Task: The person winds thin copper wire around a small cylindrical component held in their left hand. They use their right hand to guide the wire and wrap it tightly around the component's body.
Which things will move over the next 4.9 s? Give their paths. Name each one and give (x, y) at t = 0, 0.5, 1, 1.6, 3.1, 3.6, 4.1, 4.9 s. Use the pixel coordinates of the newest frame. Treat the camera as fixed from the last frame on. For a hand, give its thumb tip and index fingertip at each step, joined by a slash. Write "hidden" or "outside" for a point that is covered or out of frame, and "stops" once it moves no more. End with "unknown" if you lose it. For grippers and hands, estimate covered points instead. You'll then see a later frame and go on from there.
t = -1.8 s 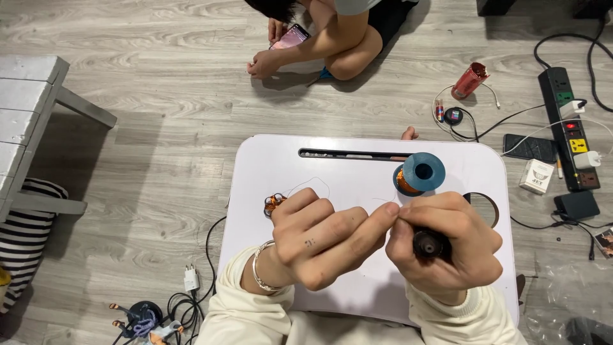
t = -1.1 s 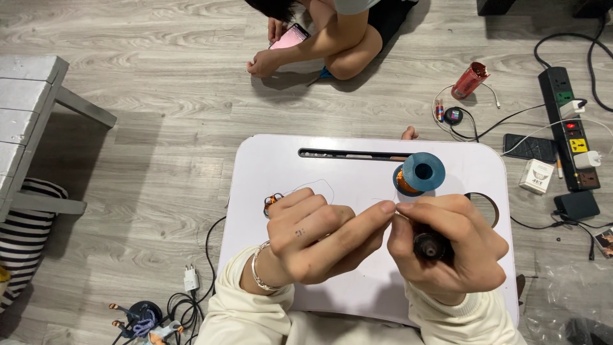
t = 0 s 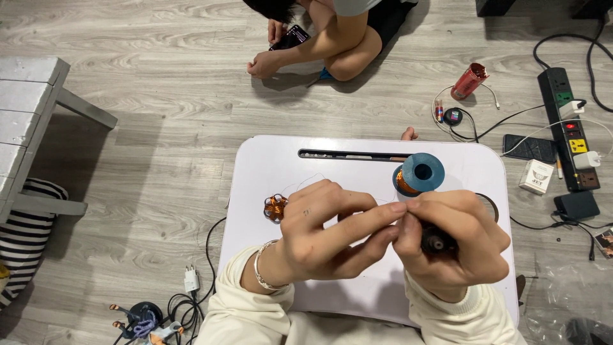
cylindrical motor armature: (438, 240) (426, 246) (426, 247) (401, 190) (393, 218) (422, 210) (436, 240) (435, 244)
thin copper wire strand: (406, 211) (396, 212) (397, 212) (371, 190) (378, 205) (379, 203) (396, 212) (398, 227)
left hand: (392, 225)/(397, 207) (390, 218)/(385, 207) (391, 223)/(387, 205) (360, 187)/(358, 185) (378, 215)/(369, 199) (368, 214)/(371, 199) (384, 227)/(390, 208) (381, 237)/(392, 218)
right hand: (414, 203)/(415, 201) (402, 208)/(411, 210) (404, 210)/(411, 208) (398, 176)/(393, 153) (384, 226)/(390, 154) (399, 206)/(402, 178) (406, 207)/(414, 210) (397, 215)/(405, 219)

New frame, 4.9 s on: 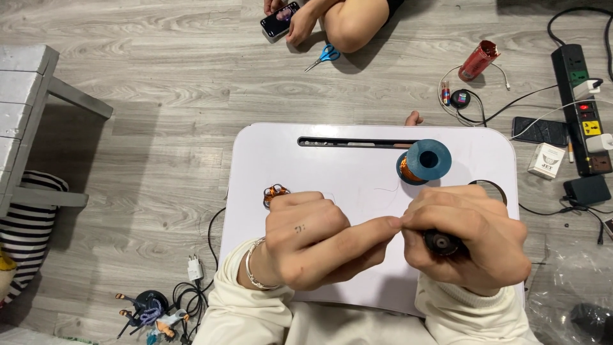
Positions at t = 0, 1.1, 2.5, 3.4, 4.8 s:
cylindrical motor armature: (442, 242) (424, 263) (404, 233) (402, 227) (431, 218)
thin copper wire strand: (401, 224) (374, 210) (383, 223) (384, 215) (395, 222)
left hand: (383, 235)/(395, 215) (373, 221)/(364, 204) (373, 239)/(378, 213) (371, 230)/(377, 206) (379, 225)/(387, 215)
right hand: (401, 211)/(410, 215) (390, 227)/(383, 209) (424, 224)/(379, 172) (419, 215)/(379, 165) (404, 224)/(402, 217)

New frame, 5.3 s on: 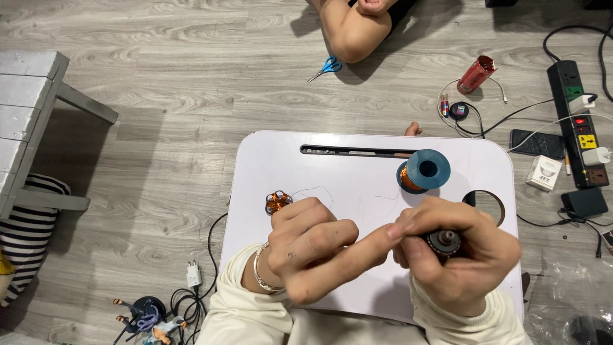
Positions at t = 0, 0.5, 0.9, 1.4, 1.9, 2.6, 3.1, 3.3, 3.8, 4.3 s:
cylindrical motor armature: (443, 242) (434, 277) (433, 284) (426, 291) (426, 290) (444, 291) (444, 269) (440, 273) (436, 274) (434, 268)
thin copper wire strand: (399, 233) (400, 248) (395, 256) (390, 261) (387, 268) (394, 272) (394, 253) (389, 246) (396, 242) (396, 235)
left hand: (375, 230)/(394, 227) (387, 245)/(393, 243) (378, 246)/(389, 251) (372, 255)/(378, 257) (371, 270)/(373, 270) (377, 278)/(382, 269) (384, 246)/(384, 246) (383, 241)/(380, 243) (389, 241)/(384, 237) (385, 237)/(386, 231)
right hand: (406, 229)/(409, 226) (402, 229)/(415, 240) (382, 256)/(399, 247) (381, 263)/(404, 251) (381, 273)/(394, 261) (391, 262)/(403, 262) (397, 248)/(408, 245) (394, 242)/(416, 239) (399, 237)/(418, 237) (406, 223)/(416, 231)

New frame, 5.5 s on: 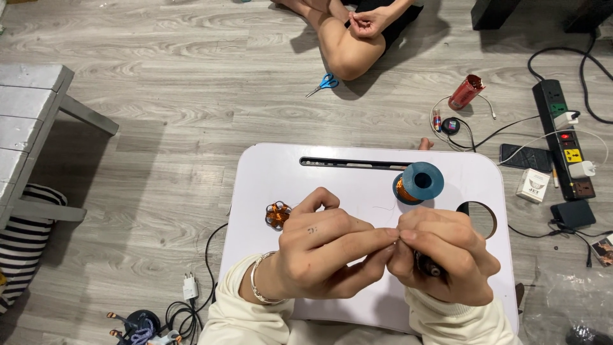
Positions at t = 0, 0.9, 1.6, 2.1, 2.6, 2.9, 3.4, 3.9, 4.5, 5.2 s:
cylindrical motor armature: (428, 265) (412, 221) (409, 225) (408, 224) (407, 227) (416, 222) (439, 224) (439, 252) (427, 285) (439, 251)
thin copper wire strand: (398, 237) (397, 211) (398, 212) (397, 211) (398, 211) (395, 213) (397, 215) (396, 229) (392, 245) (396, 247)
left hand: (388, 238)/(394, 233) (390, 219)/(388, 203) (398, 229)/(394, 205) (392, 223)/(395, 202) (395, 228)/(394, 205) (388, 222)/(388, 204) (374, 216)/(390, 209) (388, 225)/(391, 217) (383, 243)/(383, 235) (378, 236)/(391, 237)
right hand: (397, 234)/(414, 233) (444, 196)/(422, 188) (429, 199)/(413, 193) (428, 198)/(414, 194) (426, 200)/(411, 196) (421, 211)/(412, 205) (403, 223)/(404, 217) (395, 224)/(407, 223) (380, 255)/(405, 244) (393, 250)/(399, 240)

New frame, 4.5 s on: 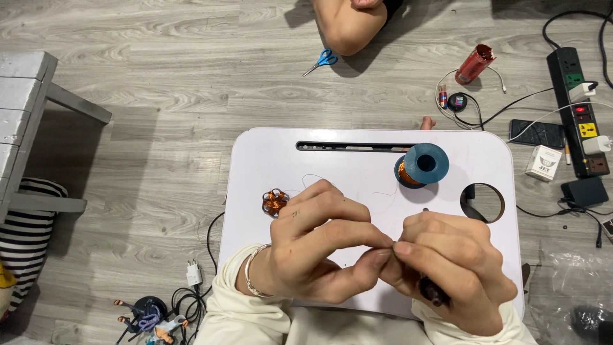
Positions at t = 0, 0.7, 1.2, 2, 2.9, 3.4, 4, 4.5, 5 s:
cylindrical motor armature: (433, 290) (446, 252) (443, 245) (433, 231) (417, 235) (411, 212) (378, 178) (396, 184) (393, 198)
thin copper wire strand: (394, 247) (398, 249) (400, 250) (393, 238) (393, 211) (383, 202) (362, 165) (357, 182) (367, 184)
left hand: (383, 247)/(384, 237) (378, 239)/(393, 240) (383, 240)/(395, 239) (379, 237)/(386, 224) (387, 213)/(381, 202) (381, 206)/(372, 196) (359, 177)/(352, 164) (357, 190)/(346, 177) (369, 197)/(355, 178)
right hand: (381, 256)/(409, 245) (396, 252)/(402, 239) (396, 249)/(404, 243) (399, 238)/(398, 235) (405, 208)/(403, 209) (441, 185)/(391, 165) (386, 149)/(371, 128) (416, 183)/(390, 135) (413, 193)/(378, 179)

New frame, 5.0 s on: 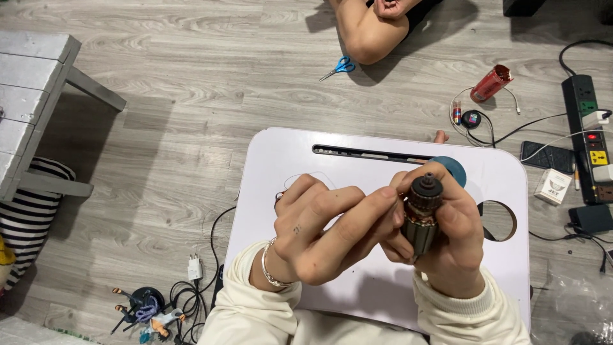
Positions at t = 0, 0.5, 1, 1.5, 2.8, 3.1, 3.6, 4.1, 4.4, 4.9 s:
cylindrical motor armature: (420, 213) (420, 213) (418, 213) (417, 213) (419, 209) (420, 209) (433, 211) (434, 216) (437, 223) (438, 232)
thin copper wire strand: (397, 197) (404, 204) (405, 204) (403, 203) (407, 205) (410, 208) (430, 220) (432, 225) (430, 228) (428, 231)
left hand: (398, 210)/(386, 190) (398, 220)/(396, 196) (400, 227)/(398, 197) (398, 228)/(396, 194) (403, 226)/(399, 197) (402, 224)/(404, 199) (419, 229)/(426, 209) (419, 238)/(428, 216) (421, 236)/(422, 215) (420, 238)/(418, 219)
right hand: (443, 210)/(405, 193) (442, 198)/(398, 195) (439, 199)/(398, 196) (436, 200)/(399, 192) (408, 217)/(386, 188) (407, 211)/(386, 187) (430, 217)/(402, 216) (436, 223)/(408, 228) (443, 229)/(408, 234) (444, 242)/(415, 251)

